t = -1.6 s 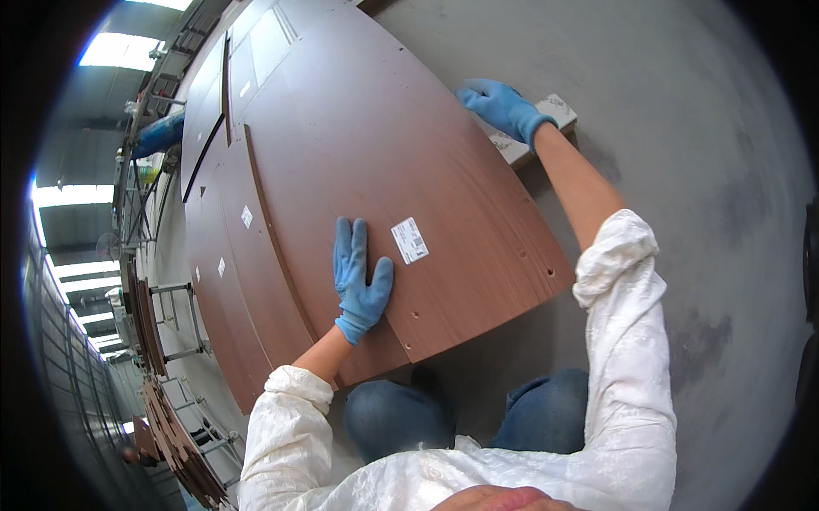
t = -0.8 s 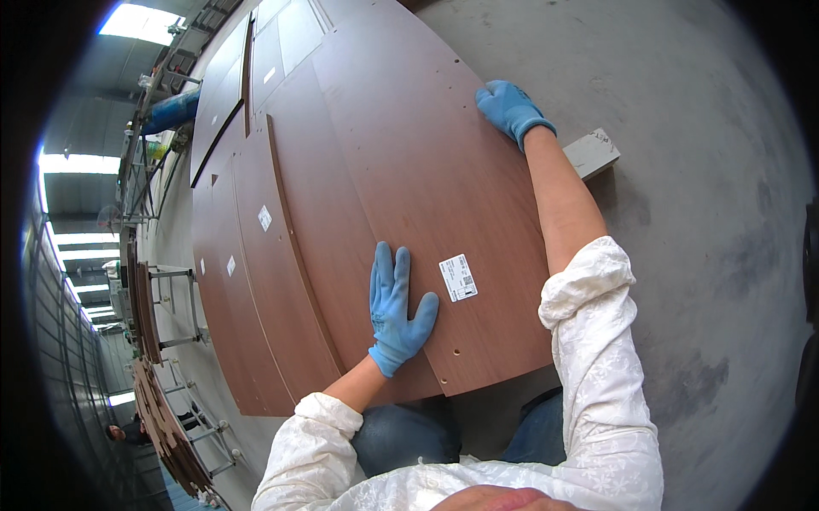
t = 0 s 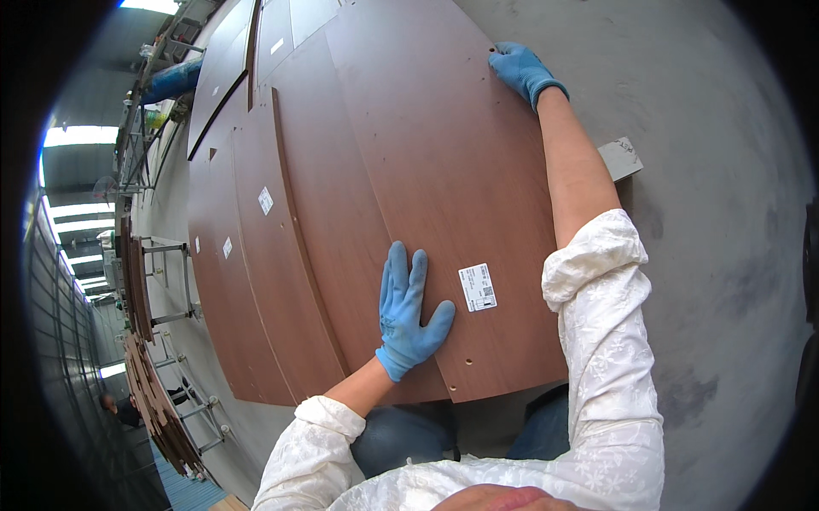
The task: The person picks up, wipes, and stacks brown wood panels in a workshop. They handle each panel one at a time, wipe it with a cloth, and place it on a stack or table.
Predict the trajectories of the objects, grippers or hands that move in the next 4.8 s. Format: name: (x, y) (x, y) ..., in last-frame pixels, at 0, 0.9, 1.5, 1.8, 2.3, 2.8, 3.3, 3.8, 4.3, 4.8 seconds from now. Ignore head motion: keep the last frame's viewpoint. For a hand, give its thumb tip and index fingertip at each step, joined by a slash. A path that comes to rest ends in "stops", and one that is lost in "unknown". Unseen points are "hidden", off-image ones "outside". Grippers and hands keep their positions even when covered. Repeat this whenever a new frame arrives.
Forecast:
wide brown wood panel with drilled holes: (448, 198) (492, 220) (502, 217) (497, 213) (490, 179) (489, 181) (490, 182) (487, 184) (508, 186) (457, 83)
left hand: (446, 304)/(421, 253) (446, 295)/(419, 249) (452, 379)/(448, 337) (454, 373)/(462, 353) (453, 371)/(464, 356) (451, 371)/(462, 353) (451, 371)/(463, 354) (455, 374)/(464, 355) (452, 375)/(462, 355) (411, 448)/(414, 414)
right hand: (492, 55)/(489, 52) (499, 59)/(512, 51) (630, 302)/(626, 274) (615, 325)/(620, 295) (613, 321)/(623, 298) (623, 318)/(628, 303) (616, 314)/(622, 291) (601, 323)/(614, 305) (603, 315)/(613, 298) (629, 384)/(637, 352)

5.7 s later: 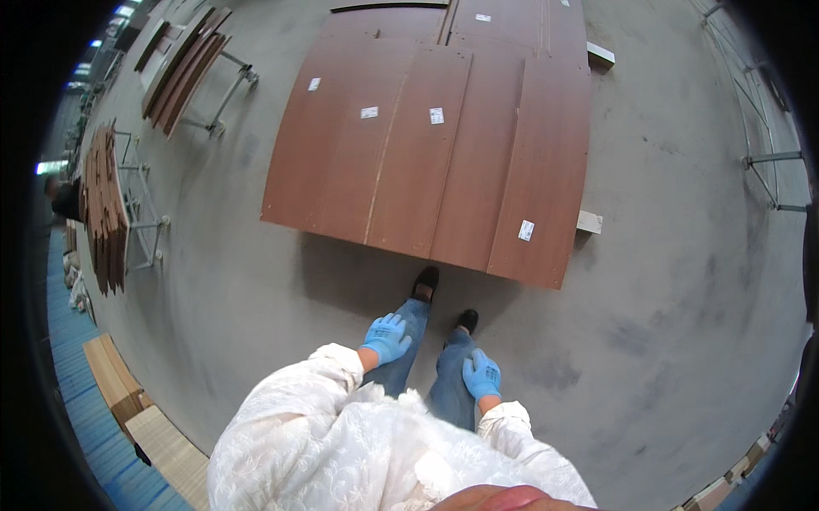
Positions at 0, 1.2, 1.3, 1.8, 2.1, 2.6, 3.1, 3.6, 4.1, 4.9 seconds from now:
narrow grooved brown wood panel: (187, 73) (187, 73) (187, 73) (187, 73) (187, 73) (187, 73) (187, 74) (188, 75) (185, 78) (206, 218)
left hand: (408, 336)/(402, 327) (195, 309)/(203, 309) (190, 302)/(197, 300) (187, 297)/(187, 301) (155, 219)/(160, 222) (159, 135)/(162, 139) (162, 129)/(165, 131) (154, 147)/(160, 147) (163, 90)/(171, 90) (185, 248)/(197, 248)
right hand: (467, 360)/(472, 352) (336, 292)/(352, 293) (316, 279)/(330, 283) (213, 184)/(221, 187) (210, 188)/(219, 192) (203, 145)/(211, 148) (159, 134)/(167, 136) (171, 107)/(175, 120) (169, 112)/(170, 128) (200, 298)/(210, 313)

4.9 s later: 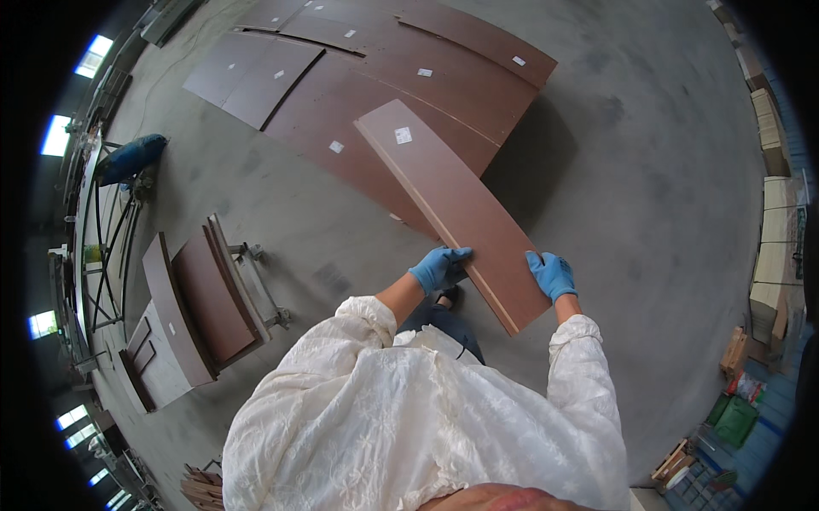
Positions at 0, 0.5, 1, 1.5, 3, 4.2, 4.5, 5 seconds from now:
narrow grooved brown wood panel: (450, 204) (548, 139) (580, 106) (583, 95) (261, 275) (174, 212) (155, 188) (127, 189)
left hand: (467, 249)/(470, 244) (559, 172)/(560, 177) (585, 137)/(586, 141) (591, 120)/(590, 126) (263, 304)/(280, 312) (168, 259)/(175, 267) (142, 218)/(151, 229) (122, 219)/(129, 227)
right hand: (528, 252)/(540, 265) (605, 179)/(614, 194) (622, 133)/(631, 146) (622, 113)/(632, 124) (340, 253)/(349, 255) (171, 195)/(179, 201) (155, 165)/(161, 169) (124, 172)/(127, 179)

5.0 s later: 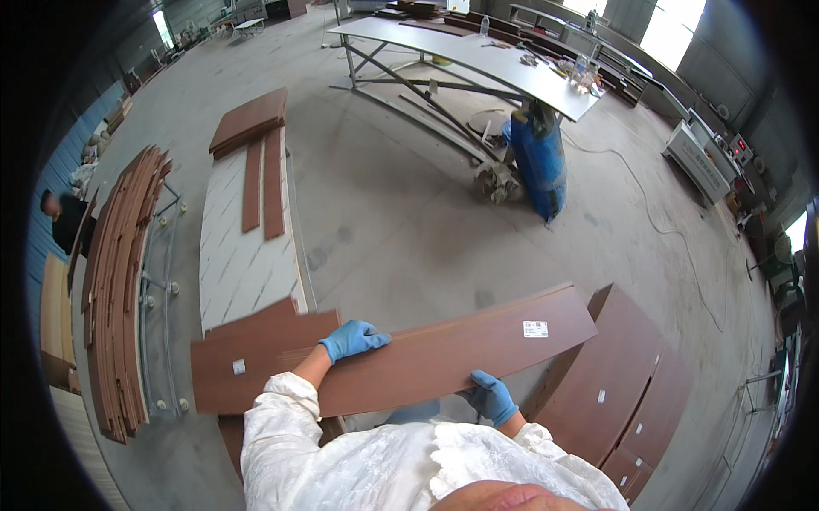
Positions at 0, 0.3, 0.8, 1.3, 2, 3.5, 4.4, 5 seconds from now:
narrow grooved brown wood panel: (448, 353) (459, 246) (446, 109) (421, 53) (413, 22) (424, 23) (430, 26) (430, 24)
left hand: (387, 344)/(374, 347) (415, 201)/(410, 204) (414, 110)/(422, 126) (399, 56)/(405, 62) (395, 26)/(397, 28) (415, 23)/(418, 23) stops
right hand: (477, 376)/(464, 367) (490, 269)/(478, 267) (461, 115)/(453, 115) (430, 56)/(426, 56) (439, 66)/(444, 72) (427, 35)/(429, 38) (428, 34)/(427, 37) (427, 30)/(430, 29)

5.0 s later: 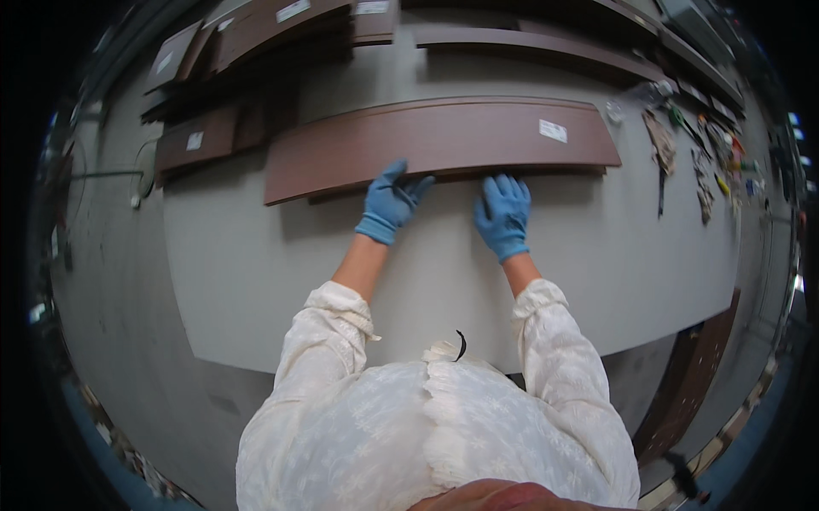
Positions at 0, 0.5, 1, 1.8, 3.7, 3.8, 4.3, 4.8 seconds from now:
narrow grooved brown wood panel: (442, 138) (448, 138) (466, 140) (466, 133) (470, 122) stops
narrow grooved brown wood panel: (458, 175) (458, 176) (476, 180) (494, 180) (500, 282) (502, 284) (533, 279) (616, 299)
left hand: (398, 165)/(401, 161) (399, 169)/(401, 163) (398, 166)/(406, 159) (389, 146)/(400, 136) (352, 258)/(335, 264) (340, 257)/(345, 262) (348, 232)/(357, 230) (501, 266)/(497, 258)
right hand: (481, 199)/(486, 184) (460, 178)/(478, 148) (469, 184)/(485, 160) (460, 215)/(478, 183) (579, 296)/(606, 289) (584, 294)/(604, 291) (627, 305)/(627, 308) (676, 307)/(674, 309)

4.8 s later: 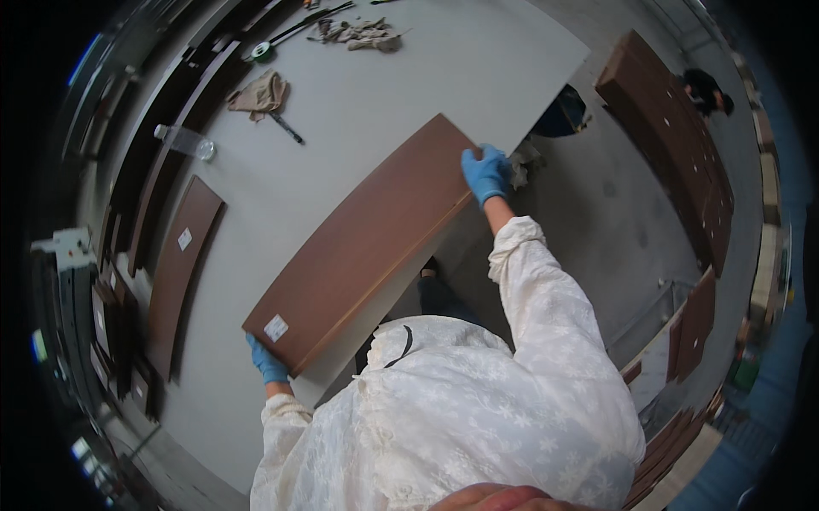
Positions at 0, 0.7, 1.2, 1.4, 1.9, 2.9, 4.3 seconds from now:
narrow grooved brown wood panel: (365, 243) (372, 203) (297, 222) (234, 249) (175, 274) (170, 261) (171, 275)
left hand: (246, 334)/(258, 321) (269, 306)/(281, 302) (220, 334)/(232, 338) (190, 358)/(198, 358) (160, 372)/(168, 377) (186, 344)/(194, 339) (289, 265)/(264, 253)
right hand: (466, 151)/(479, 151) (482, 117)/(494, 117) (420, 119)/(428, 121) (338, 131)/(346, 133) (227, 192)/(236, 186) (224, 193)/(230, 184) (324, 279)/(321, 270)

